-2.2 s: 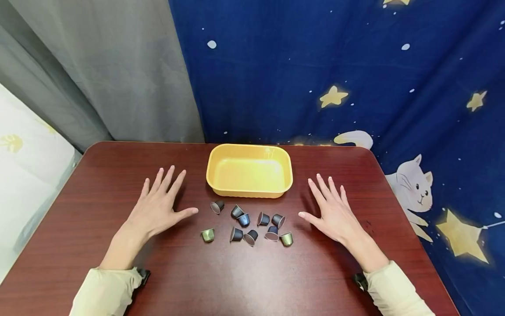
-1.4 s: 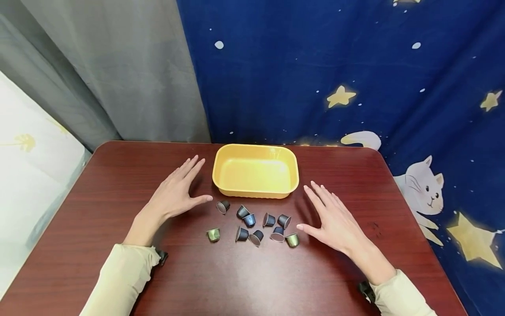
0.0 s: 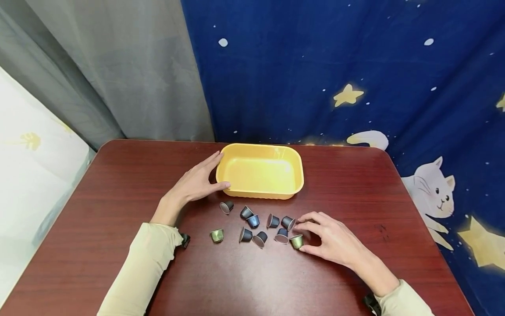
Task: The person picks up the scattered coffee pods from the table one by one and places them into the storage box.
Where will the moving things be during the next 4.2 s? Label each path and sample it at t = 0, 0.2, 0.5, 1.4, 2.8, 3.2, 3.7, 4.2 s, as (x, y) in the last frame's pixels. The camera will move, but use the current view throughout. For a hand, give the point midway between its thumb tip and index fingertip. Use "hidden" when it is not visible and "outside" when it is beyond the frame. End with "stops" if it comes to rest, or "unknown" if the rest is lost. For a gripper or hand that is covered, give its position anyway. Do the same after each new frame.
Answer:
green coffee pod: (297, 241) (297, 241) (297, 242) (298, 242) (298, 220) (295, 215) (291, 204) (287, 194)
right hand: (294, 240) (293, 243) (293, 245) (293, 244) (293, 223) (291, 217) (287, 206) (282, 196)

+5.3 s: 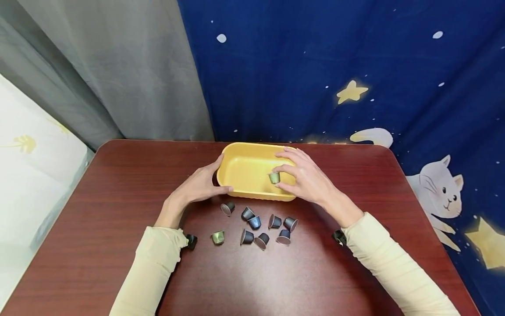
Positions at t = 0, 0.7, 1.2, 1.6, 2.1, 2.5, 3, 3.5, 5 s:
green coffee pod: (275, 177) (272, 168) (268, 168) (265, 169) (262, 171) (262, 172) (260, 173) (259, 176) (257, 176)
right hand: (271, 179) (269, 170) (265, 170) (261, 171) (259, 172) (259, 173) (256, 174) stops

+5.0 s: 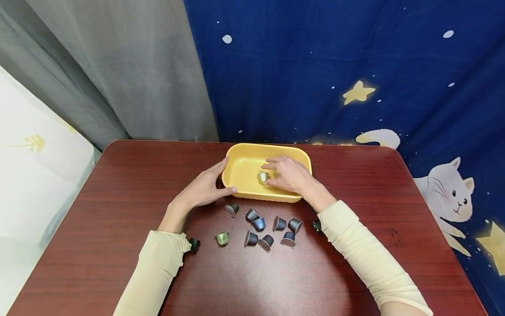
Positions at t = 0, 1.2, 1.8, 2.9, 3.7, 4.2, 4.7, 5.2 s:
right hand: (258, 176) (258, 178) (260, 181) (275, 188) (281, 196) (287, 205) (292, 210) (297, 214)

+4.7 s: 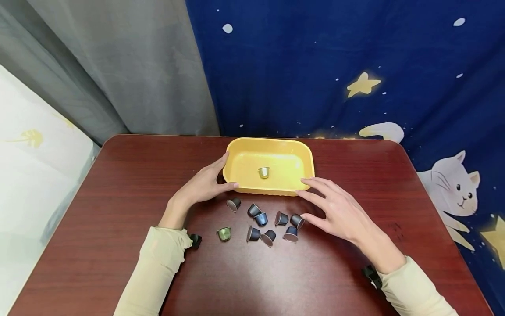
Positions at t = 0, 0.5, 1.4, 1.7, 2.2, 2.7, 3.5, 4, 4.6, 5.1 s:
right hand: (295, 206) (300, 210) (297, 218) (294, 219) (292, 220) (291, 222) (292, 222) (293, 223) (292, 220) (291, 218)

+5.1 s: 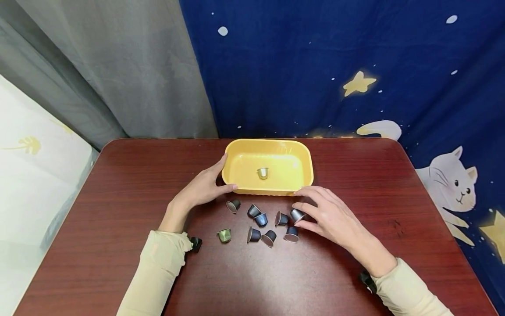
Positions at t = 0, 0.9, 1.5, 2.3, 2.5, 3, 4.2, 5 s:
black coffee pod: (297, 215) (296, 205) (296, 199) (295, 187) (294, 182) (291, 177) (282, 166) (281, 165)
right hand: (290, 217) (289, 206) (289, 201) (290, 190) (289, 185) (287, 178) (278, 169) (276, 168)

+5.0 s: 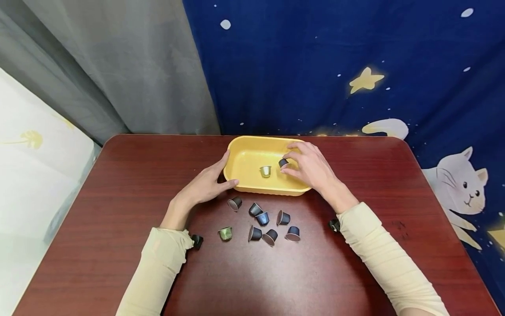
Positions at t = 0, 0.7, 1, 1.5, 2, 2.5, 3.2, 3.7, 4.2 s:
black coffee pod: (284, 163) (278, 164) (277, 166) (276, 169) stops

